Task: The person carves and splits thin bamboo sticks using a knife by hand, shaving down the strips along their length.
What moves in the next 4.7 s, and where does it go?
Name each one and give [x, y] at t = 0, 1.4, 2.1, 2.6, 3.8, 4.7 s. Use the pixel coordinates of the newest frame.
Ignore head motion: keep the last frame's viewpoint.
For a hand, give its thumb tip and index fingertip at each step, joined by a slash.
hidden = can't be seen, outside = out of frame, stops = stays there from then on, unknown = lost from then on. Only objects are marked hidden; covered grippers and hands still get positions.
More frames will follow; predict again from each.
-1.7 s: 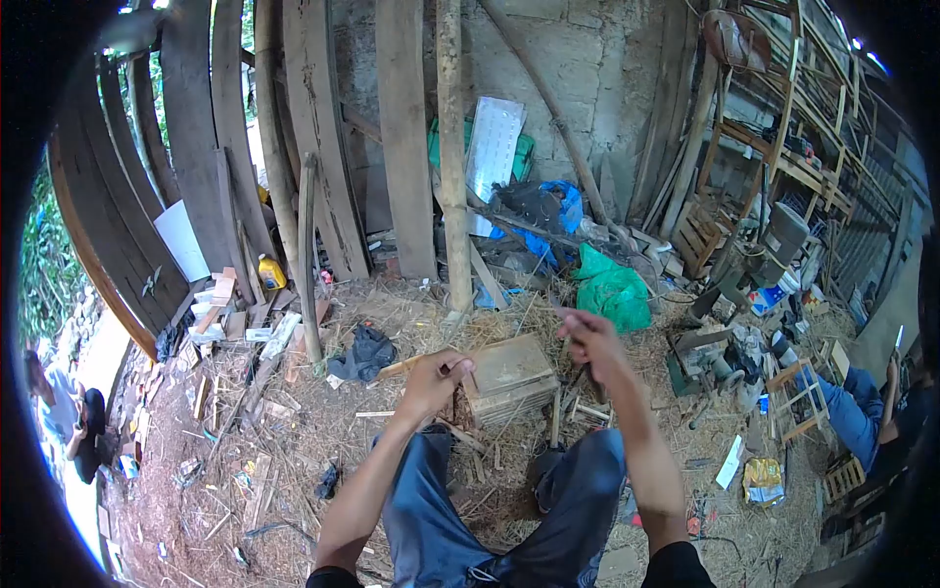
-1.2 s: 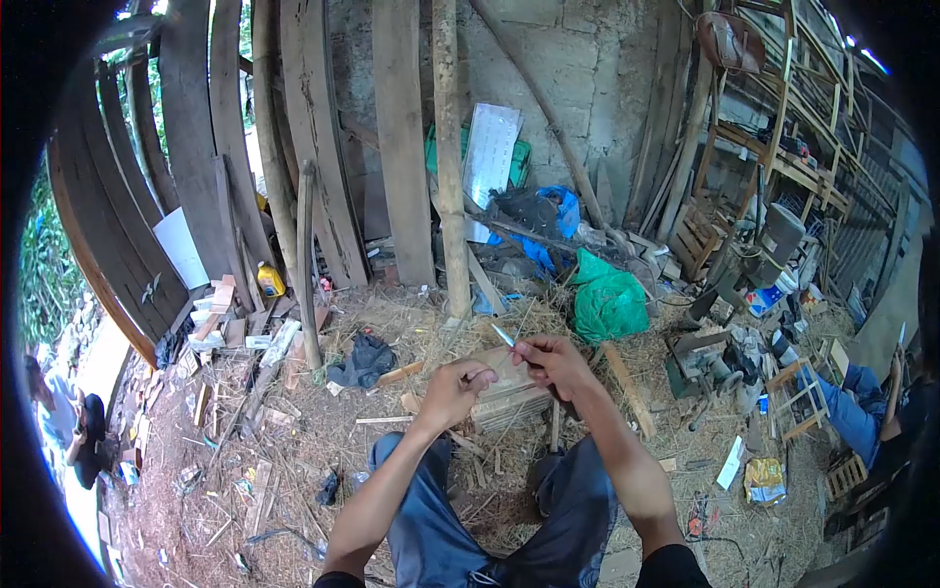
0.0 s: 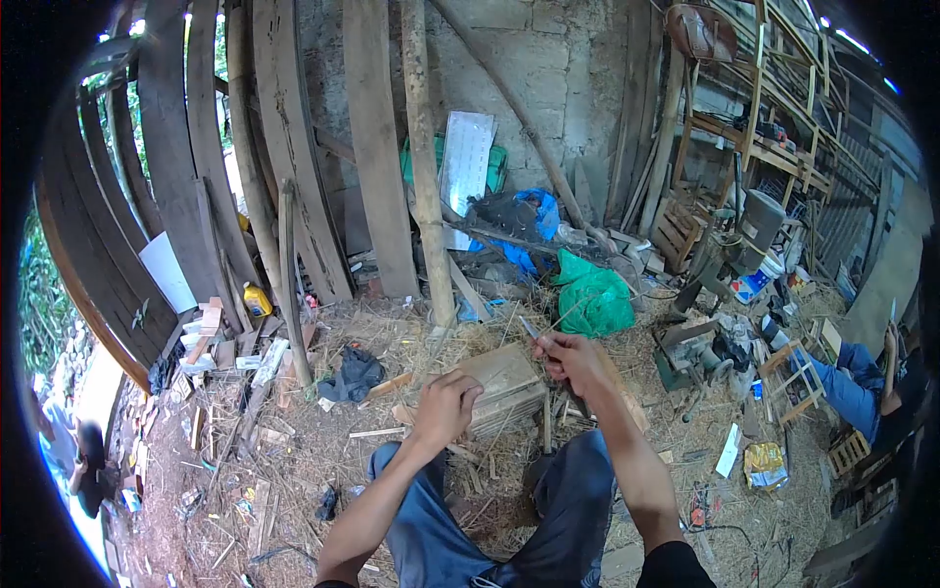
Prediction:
carving knife: [546, 350] [573, 342] [542, 339] [533, 335] [572, 326] [518, 354]
thin bamboo stick: [496, 353] [537, 347] [518, 352] [494, 332] [501, 346] [523, 317]
left hand: [478, 391]/[477, 387] [532, 361]/[531, 360] [507, 363]/[505, 365] [494, 365]/[490, 363] [461, 388]/[459, 384] [497, 351]/[494, 352]
right hand: [544, 335]/[538, 347] [572, 321]/[565, 326] [538, 326]/[540, 337] [526, 324]/[528, 339] [569, 312]/[565, 322] [513, 342]/[505, 345]

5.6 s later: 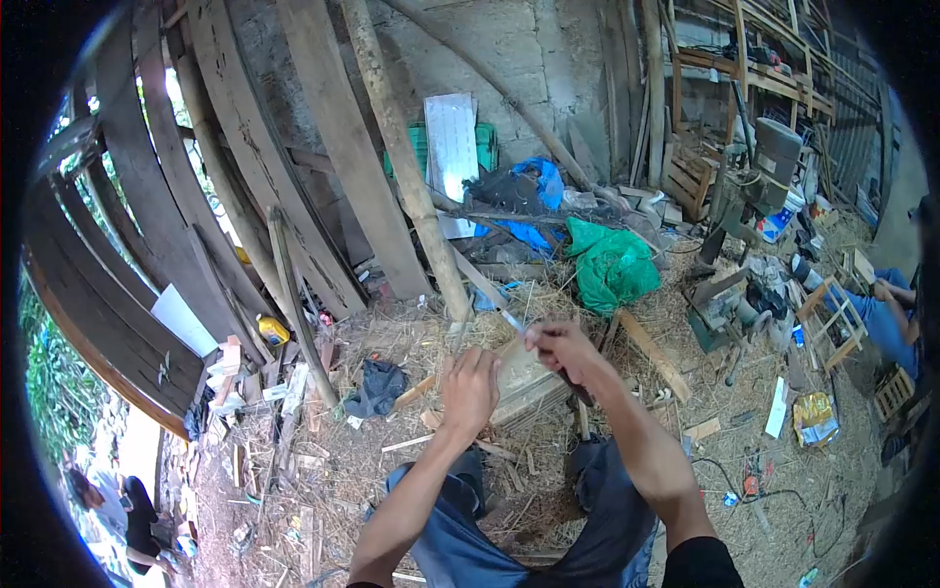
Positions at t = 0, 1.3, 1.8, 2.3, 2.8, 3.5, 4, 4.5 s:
carving knife: [540, 347] [534, 368] [597, 322] [533, 318] [546, 311] [577, 317] [532, 336] [568, 323]
thin bamboo stick: [514, 313] [478, 354] [487, 336] [499, 327] [489, 314] stops
left hand: [494, 362]/[493, 362] [463, 412]/[464, 413] [453, 398]/[459, 402] [499, 360]/[501, 362] [492, 334]/[491, 331] [481, 343]/[479, 340] stops
right hand: [530, 334]/[528, 344] [521, 339]/[515, 345] [588, 288]/[577, 289] [518, 303]/[518, 308] [540, 293]/[532, 298] [564, 284]/[561, 291] [518, 308]/[513, 310] [553, 286]/[550, 292]

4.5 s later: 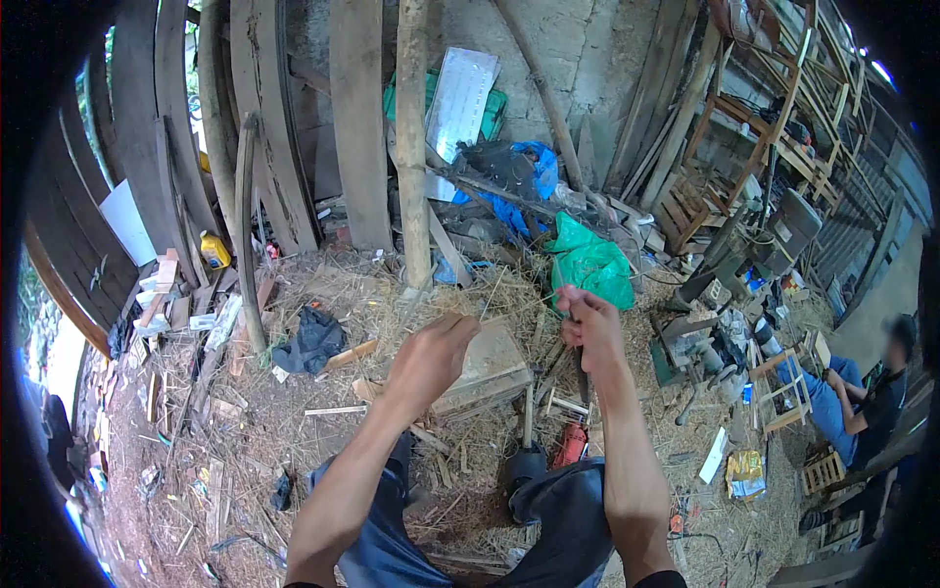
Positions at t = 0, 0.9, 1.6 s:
carving knife: [574, 335] [595, 338] [575, 328]
left hand: [468, 336]/[470, 330] [434, 322]/[435, 317] [476, 334]/[474, 329]
right hand: [570, 289]/[562, 294] [601, 291]/[591, 287] [571, 290]/[561, 297]

